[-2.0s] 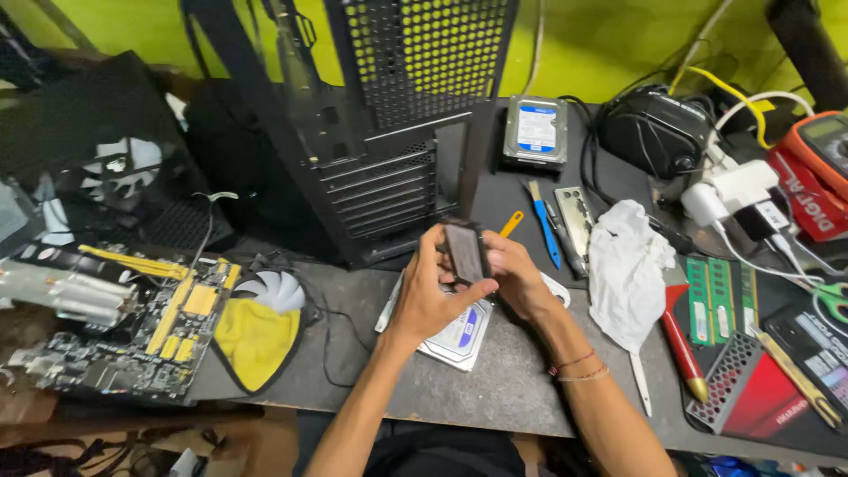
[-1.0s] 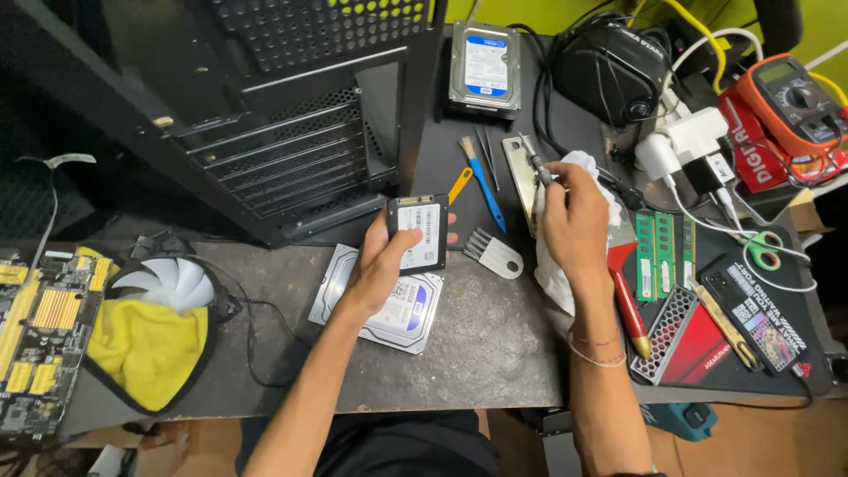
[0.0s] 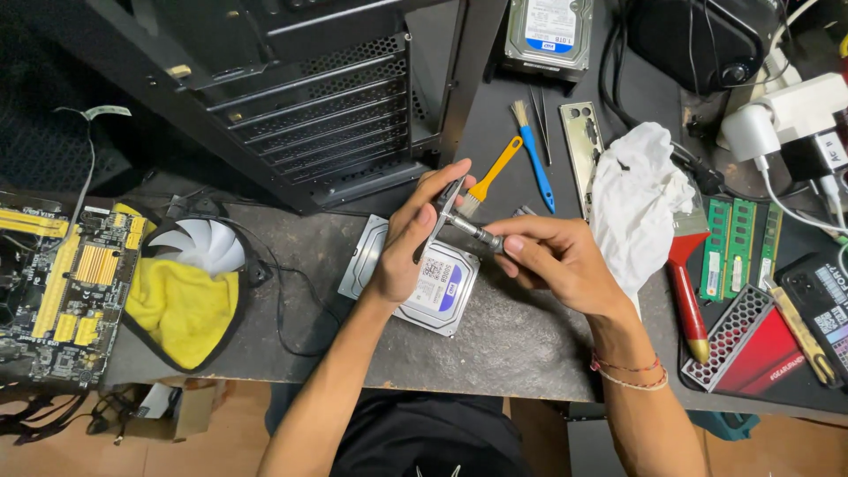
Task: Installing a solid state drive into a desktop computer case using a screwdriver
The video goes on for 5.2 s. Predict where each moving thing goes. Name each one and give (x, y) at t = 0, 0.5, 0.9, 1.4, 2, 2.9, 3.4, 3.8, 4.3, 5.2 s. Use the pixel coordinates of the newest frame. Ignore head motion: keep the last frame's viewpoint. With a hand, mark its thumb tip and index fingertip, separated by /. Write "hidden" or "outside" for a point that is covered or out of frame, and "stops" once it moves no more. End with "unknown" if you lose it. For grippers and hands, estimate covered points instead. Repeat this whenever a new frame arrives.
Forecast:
black solid state drive with blue and white labels: (439, 219) (440, 220) (444, 219) (431, 212) (450, 250) stops
black screwdriver: (488, 238) (490, 242) (495, 242) (497, 224) (509, 221) (506, 214) (519, 222) (508, 217) (521, 219) (503, 217)
left hand: (427, 205)/(465, 161) (426, 207)/(463, 162) (428, 209)/(466, 164) (416, 202)/(446, 160) (440, 208)/(477, 215) (430, 201)/(474, 207) stops
right hand: (513, 241)/(483, 230) (510, 245)/(480, 233) (508, 246)/(480, 236) (500, 225)/(484, 212) (522, 229)/(516, 234) (513, 217)/(504, 183) (506, 231)/(566, 248) (517, 235)/(533, 218) (484, 229)/(503, 174) (502, 190)/(522, 175)

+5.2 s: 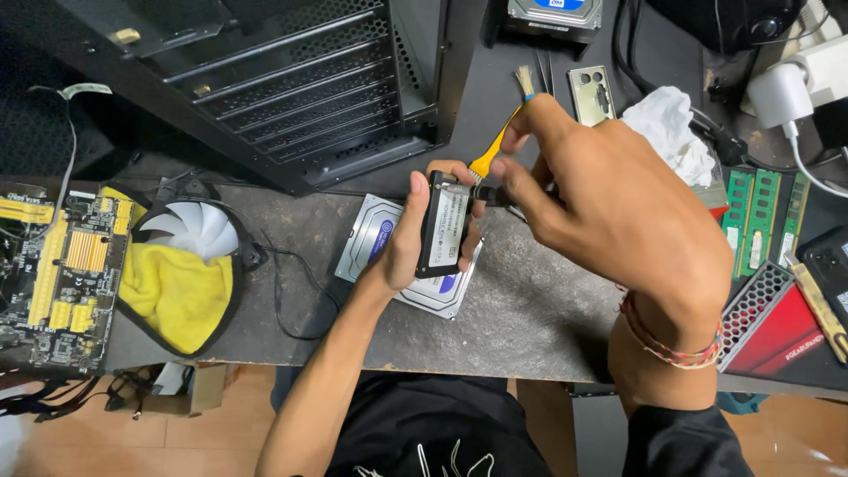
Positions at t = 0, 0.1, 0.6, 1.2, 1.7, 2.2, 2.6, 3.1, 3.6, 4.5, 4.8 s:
black solid state drive with blue and white labels: (445, 225) (445, 225) (446, 227) (445, 226) (448, 229) (451, 229) (448, 231) (445, 228) (447, 227) (502, 196) (540, 174)
black screwdriver: (501, 196) (495, 195) (519, 197) (517, 196) (525, 189) (546, 186) (529, 185) (508, 188) (522, 189) (626, 143) (642, 134)
left hand: (418, 177)/(471, 187) (418, 178)/(470, 186) (418, 179)/(469, 185) (418, 178)/(470, 187) (425, 183)/(477, 190) (428, 183)/(478, 187) (427, 186)/(474, 187) (420, 180)/(470, 186) (420, 180)/(470, 190) (530, 204)/(537, 170) (575, 170)/(585, 132)
right hand: (502, 166)/(525, 149) (504, 181)/(529, 153) (488, 219)/(512, 146) (500, 210)/(506, 146) (521, 213)/(527, 143) (540, 213)/(544, 142) (519, 210)/(525, 153) (509, 184)/(500, 154) (484, 215)/(509, 150) (650, 150)/(643, 159) (674, 140)/(653, 149)

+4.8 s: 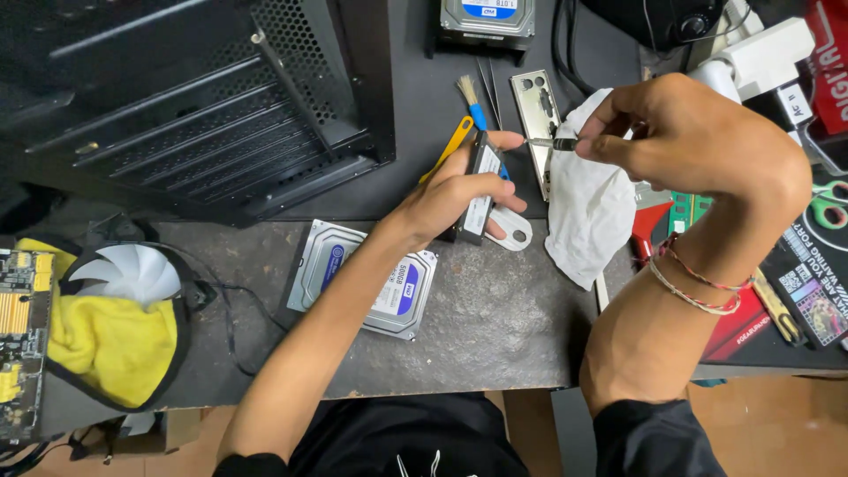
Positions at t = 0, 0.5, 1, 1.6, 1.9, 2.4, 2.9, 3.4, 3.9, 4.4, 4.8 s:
black solid state drive with blue and white labels: (480, 189) (488, 178) (487, 180) (483, 179) (475, 167) (472, 159) (461, 153) (459, 153) (452, 157) stops
black screwdriver: (572, 144) (574, 143) (574, 139) (578, 139) (580, 138) (566, 151) (527, 176) (520, 177) (505, 179) (522, 168) (522, 171)
left hand: (510, 185)/(522, 143) (519, 167)/(535, 137) (520, 166)/(536, 143) (514, 155)/(523, 138) (475, 107)/(518, 122) (472, 103)/(497, 114) (436, 96)/(488, 107) (434, 96)/(485, 106) (427, 102)/(469, 112) (420, 102)/(463, 112) (420, 100)/(464, 111)
right hand: (602, 150)/(585, 159) (592, 145)/(587, 150) (600, 142)/(590, 150) (600, 141)/(595, 150) (610, 139)/(599, 151) (583, 158)/(576, 158) (526, 192)/(522, 191) (522, 195)/(517, 186) (529, 161)/(517, 158) (524, 188)/(529, 160) (534, 191)/(518, 147)

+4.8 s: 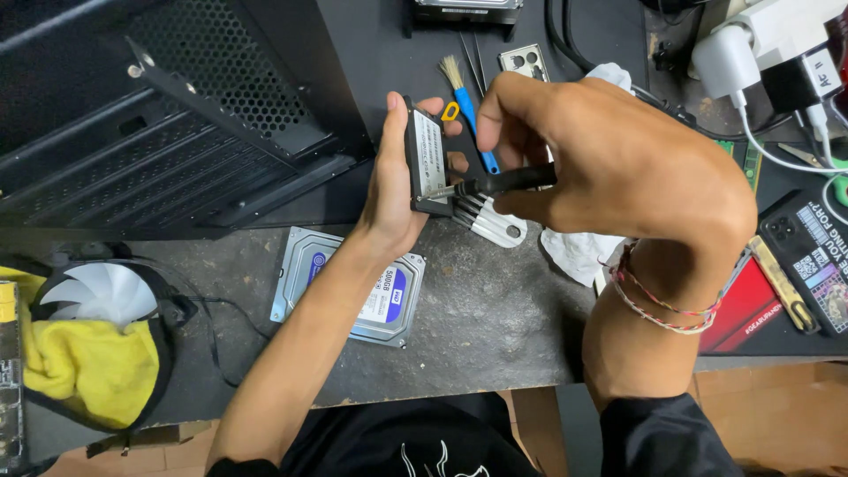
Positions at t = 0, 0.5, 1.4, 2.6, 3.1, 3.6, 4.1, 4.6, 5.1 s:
black solid state drive with blue and white labels: (428, 159) (429, 158) (433, 156) (431, 158) (429, 158) (430, 158) (426, 158) (428, 159) (473, 187)
black screwdriver: (504, 182) (506, 181) (489, 188) (517, 181) (484, 190) (512, 181) (477, 192) (547, 149) (570, 138)
left hand: (389, 99)/(443, 104) (392, 100)/(445, 105) (395, 99)/(447, 106) (394, 98)/(443, 104) (389, 99)/(442, 105) (391, 101)/(444, 106) (383, 102)/(437, 104) (390, 100)/(442, 110) (491, 151)/(528, 133)
right hand: (518, 203)/(498, 155) (490, 219)/(490, 138) (481, 168)/(497, 139) (505, 201)/(495, 128) (476, 175)/(485, 139) (506, 210)/(492, 146) (486, 181)/(489, 152) (556, 169)/(566, 103) (585, 153)/(598, 102)

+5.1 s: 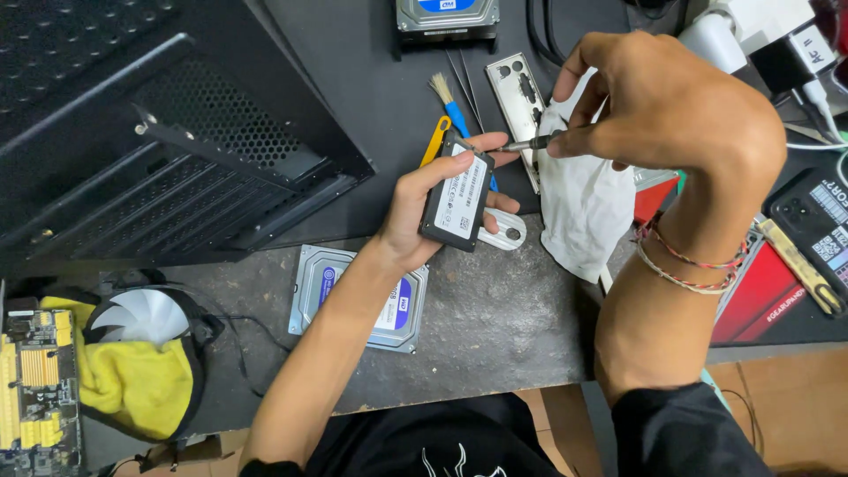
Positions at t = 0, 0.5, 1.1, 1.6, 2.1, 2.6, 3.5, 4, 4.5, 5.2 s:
black solid state drive with blue and white labels: (458, 195) (463, 194) (463, 191) (451, 185) (408, 178) (393, 217) (329, 200) (233, 395) outside (269, 220)
black screwdriver: (541, 142) (547, 142) (547, 140) (544, 127) (480, 171) (486, 207) stops
black desktop computer case: (159, 133) (159, 133) (159, 133) (159, 133) (159, 133) (159, 133) (195, 69) (106, 108) (24, 133) (77, 97)
left hand: (469, 160)/(508, 139) (475, 157)/(503, 136) (476, 153)/(494, 122) (446, 140)/(481, 118) (398, 124)/(440, 102) (364, 168)/(403, 136) (23, 320)/outside outside outside outside
right hand: (559, 154)/(568, 105) (562, 153)/(572, 109) (564, 149)/(570, 106) (560, 135)/(566, 99) (508, 173)/(480, 148) (429, 219)/(433, 188) (327, 192)/(269, 104) (219, 382)/(287, 359) outside/(231, 456) (244, 172)/(207, 199)

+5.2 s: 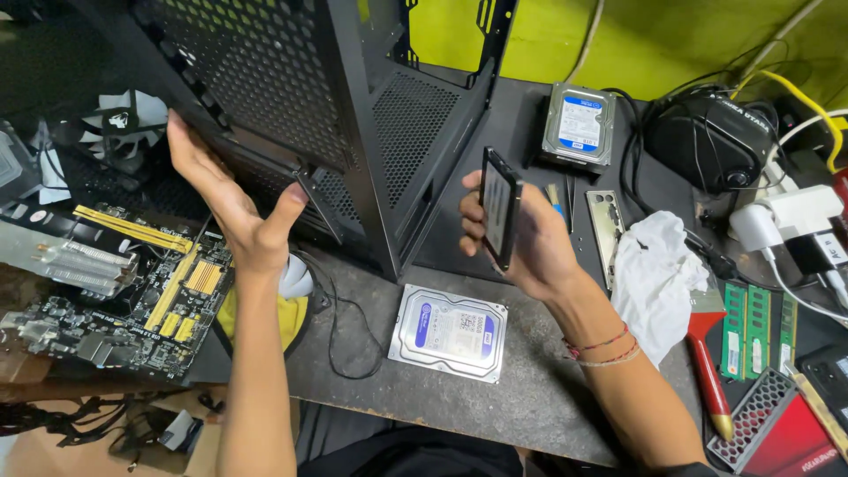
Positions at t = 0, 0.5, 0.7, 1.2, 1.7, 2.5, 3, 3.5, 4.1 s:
black solid state drive with blue and white labels: (500, 208) (472, 102) (430, 43) outside outside outside outside outside outside
black desktop computer case: (338, 119) (229, 71) stops
left hand: (301, 183)/(174, 111) (296, 201)/(209, 178) (475, 286)/(482, 280) (482, 23)/(434, 4) (455, 20)/(402, 14) (422, 27)/(390, 25) (401, 52)/(383, 47) (405, 60)/(392, 48) (411, 60)/(395, 47)
right hand: (509, 175)/(465, 186) (460, 103)/(474, 86) (417, 48)/(429, 36) outside (389, 18)/outside (395, 32)/outside (400, 11)/outside outside outside

